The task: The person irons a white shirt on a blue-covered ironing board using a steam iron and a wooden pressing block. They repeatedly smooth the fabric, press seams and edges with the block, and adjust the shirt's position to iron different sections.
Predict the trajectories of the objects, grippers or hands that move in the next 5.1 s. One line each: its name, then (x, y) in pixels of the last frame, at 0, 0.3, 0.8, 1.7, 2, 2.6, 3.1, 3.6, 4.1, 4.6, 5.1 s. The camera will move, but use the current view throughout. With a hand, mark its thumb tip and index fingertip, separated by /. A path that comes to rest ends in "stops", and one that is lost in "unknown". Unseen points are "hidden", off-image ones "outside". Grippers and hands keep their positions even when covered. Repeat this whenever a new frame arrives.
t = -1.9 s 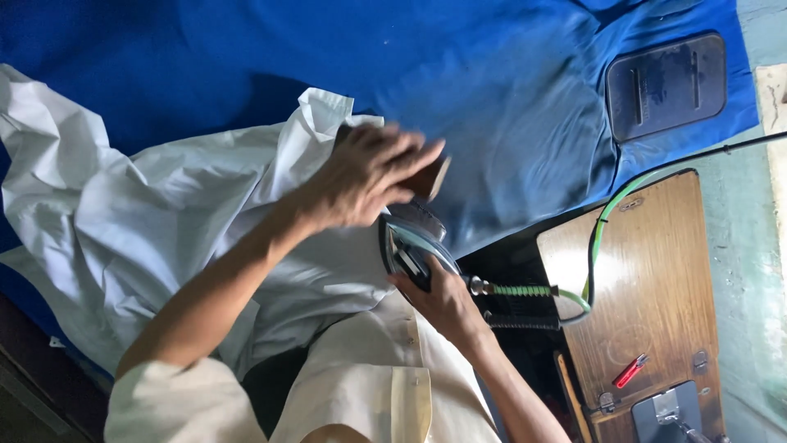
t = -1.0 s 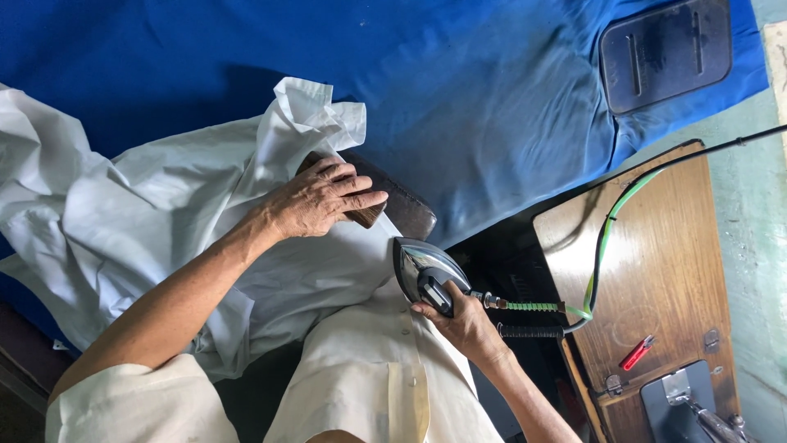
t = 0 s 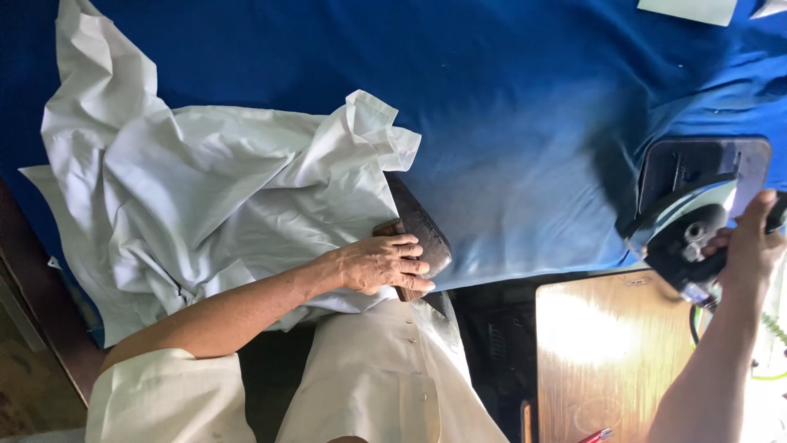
steam iron with black handle: (691, 240) (698, 222) (695, 217) (695, 217) (695, 217) (695, 217) (707, 214) (609, 275) (403, 290) (396, 235) (393, 224)
wooden pressing block: (401, 261) (401, 259) (455, 145) (460, 105) (460, 105) (460, 105) (460, 105) (460, 105) (460, 105) (460, 105) (468, 107)
white shirt: (209, 197) (209, 197) (209, 197) (206, 213) (205, 211) (201, 221) (204, 227) (196, 223) (202, 197) (201, 204) (201, 204)
left hand: (387, 274)/(432, 287) (386, 274)/(432, 287) (452, 175)/(496, 164) (233, 276)/(227, 291) (293, 255)/(295, 247) (330, 163)/(331, 145) (236, 276)/(233, 265) (323, 219)/(315, 208) (392, 198)/(377, 173) (391, 137)/(379, 138) (452, 124)/(490, 79)
right hand: (768, 189)/(732, 222) (786, 172)/(750, 202) (603, 267)/(587, 252) (414, 329)/(416, 336) (404, 315)/(415, 304) (440, 281)/(446, 265) (754, 182)/(748, 219) (622, 268)/(633, 273) (372, 302)/(404, 300) (366, 222)/(391, 239) (369, 201)/(391, 226)

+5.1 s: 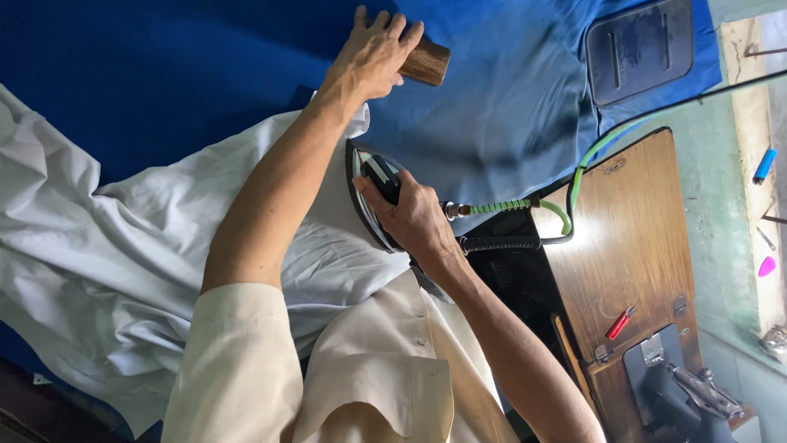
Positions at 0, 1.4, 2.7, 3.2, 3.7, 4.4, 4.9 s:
steam iron with black handle: (385, 197) (384, 216) (371, 200) (413, 260) (368, 199) (427, 270) (435, 274)
wooden pressing block: (408, 57) (219, 279) (255, 281) (269, 259) (259, 252) (353, 193) (353, 183)
left hand: (398, 80)/(421, 19) (218, 280)/(199, 237) (262, 276)/(242, 246) (275, 257)/(257, 224) (278, 263)/(248, 224) (366, 225)/(392, 197) (371, 219)/(397, 187)
right hand: (359, 181)/(385, 199) (358, 189)/(388, 203) (335, 178)/(373, 178) (383, 271)/(414, 266) (336, 179)/(375, 189) (402, 291)/(426, 281) (414, 298)/(436, 288)

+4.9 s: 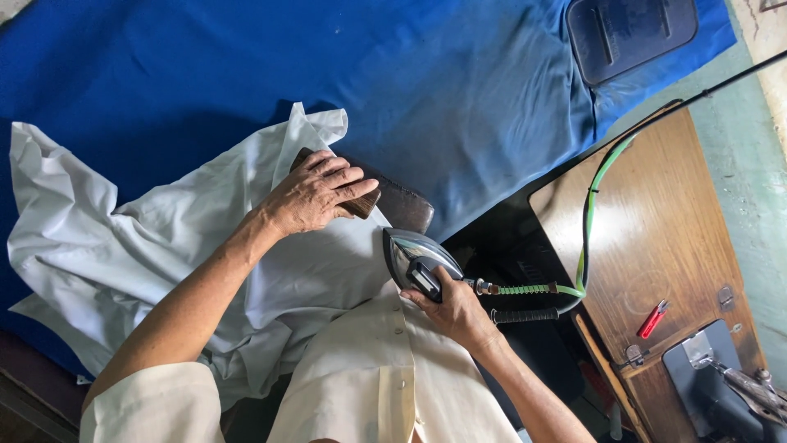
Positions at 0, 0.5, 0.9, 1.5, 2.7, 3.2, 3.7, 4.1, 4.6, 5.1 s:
steam iron with black handle: (421, 267) (433, 273) (541, 259) (627, 123) (631, 33) (631, 33) (631, 33) (631, 33) (655, 37) (542, 190)
wooden pressing block: (336, 183) (340, 185) (391, 243) (380, 210) (291, 35) stops
white shirt: (184, 256) (184, 256) (184, 256) (184, 256) (172, 273) (175, 294) (147, 280) stops
left hand: (355, 217)/(375, 183) (360, 221)/(382, 192) (390, 259)/(425, 256) (378, 228)/(411, 221) (231, 280)/(226, 292) (241, 325)/(240, 336) (353, 192)/(329, 163) (325, 171)/(308, 157) (326, 187)/(289, 158) (355, 175)/(333, 125)
right hand: (402, 293)/(427, 282) (419, 298)/(442, 290) (546, 232)/(553, 260) (672, 47)/(662, 93) (400, 269)/(413, 267) (439, 300)/(449, 303) (350, 268)/(362, 235) (536, 147)/(539, 140) outside/(689, 15) (594, 155)/(573, 158)

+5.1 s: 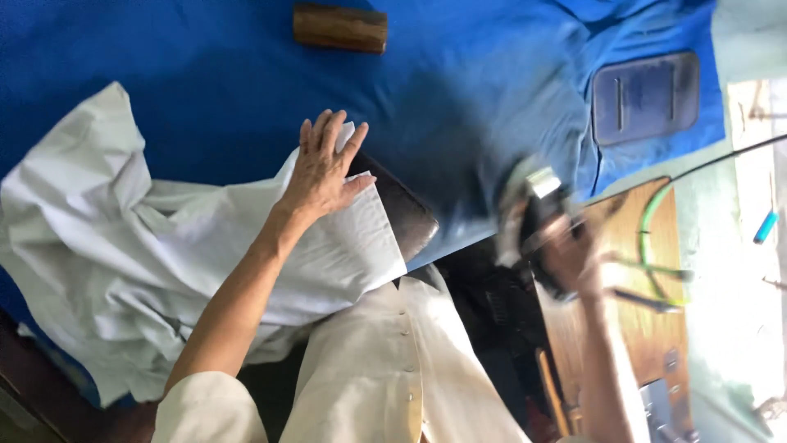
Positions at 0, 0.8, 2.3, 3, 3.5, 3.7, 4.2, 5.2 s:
steam iron with black handle: (541, 229) (390, 239) (373, 197) (376, 193) (374, 191) (373, 192) (376, 207) (371, 192)
wooden pressing block: (339, 28) (339, 28) (339, 28) (339, 28) (344, 30) (342, 32) (221, 84) (248, 192)
left hand: (373, 178)/(365, 126) (373, 177)/(363, 125) (360, 65)/(353, 1) (359, 67)/(353, 1) (362, 61)/(354, 2) (359, 58)/(351, 6) (224, 109)/(222, 45) (254, 209)/(236, 160)
right hand: (593, 207)/(574, 205) (369, 250)/(396, 256) (356, 176)/(386, 206) (358, 170)/(387, 201) (358, 167)/(379, 193) (355, 167)/(379, 194) (359, 172)/(386, 200) (351, 153)/(379, 181)

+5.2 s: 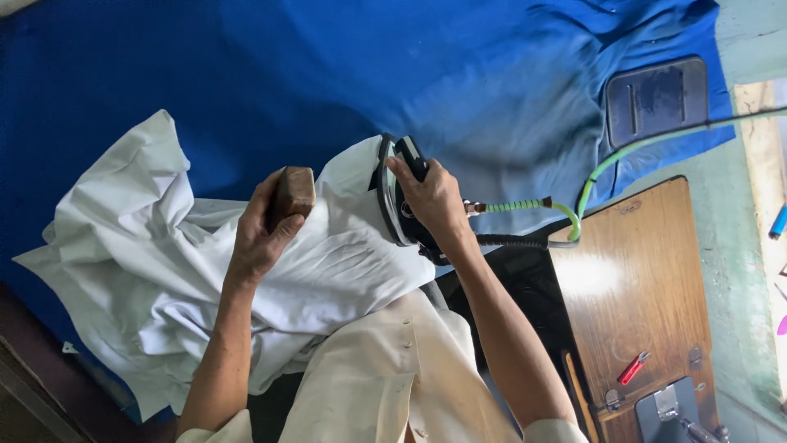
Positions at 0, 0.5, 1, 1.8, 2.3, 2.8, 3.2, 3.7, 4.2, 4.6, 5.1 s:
steam iron with black handle: (407, 194) (429, 266) (437, 287) (499, 310) (597, 276) (652, 187) (660, 136) (664, 141) stops
wooden pressing block: (293, 197) (384, 191) (385, 189) (418, 240) (403, 200) (413, 95) (393, 64) stops
left hand: (301, 213)/(283, 166) (391, 220)/(420, 191) (387, 216)/(419, 194) (409, 249)/(448, 252) (393, 214)/(438, 217) (415, 121)/(445, 102) (399, 233)/(396, 228) (366, 304)/(356, 301) (358, 313)/(348, 317) (358, 334)/(349, 335) (313, 239)/(291, 226)
right hand: (389, 158)/(412, 184) (408, 276)/(433, 277) (421, 314)/(443, 308) (505, 326)/(512, 318) (627, 250)/(622, 275) (696, 135)/(675, 169) (725, 72)/(697, 108) (396, 171)/(401, 157) (425, 208)/(439, 207) (415, 310)/(435, 280) (401, 192)/(417, 190)

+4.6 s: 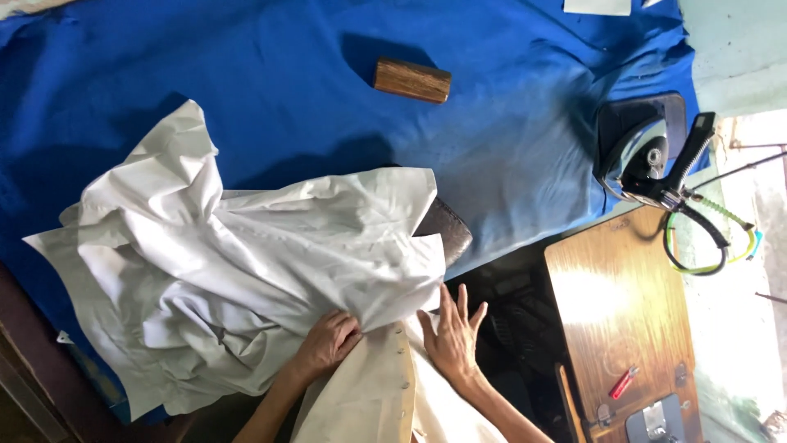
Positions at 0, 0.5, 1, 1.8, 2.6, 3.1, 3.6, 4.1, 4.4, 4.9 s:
steam iron with black handle: (647, 164) (647, 164) (647, 164) (647, 164) (647, 164) (647, 164) (647, 164) (647, 164) (647, 164) (640, 186)
white shirt: (234, 258) (242, 264) (246, 263) (253, 251) (256, 262) (251, 250) (268, 238) (263, 250) (263, 250) (262, 259)
left hand: (362, 333)/(353, 335) (329, 234)/(309, 220) (327, 229)/(322, 227) (393, 232)/(387, 210) (412, 259)/(422, 255) (403, 199)/(398, 196) (413, 210)/(419, 198) (354, 237)/(347, 223) (351, 250)/(339, 245) (369, 237)/(367, 245)
right hand: (421, 311)/(441, 282) (414, 195)/(428, 195) (441, 205)/(448, 204) (421, 251)/(418, 223) (411, 264)/(406, 237) (412, 259)/(414, 233) (413, 251)/(416, 223) (490, 209)/(485, 187) (700, 127)/(738, 145) (668, 135)/(651, 155)

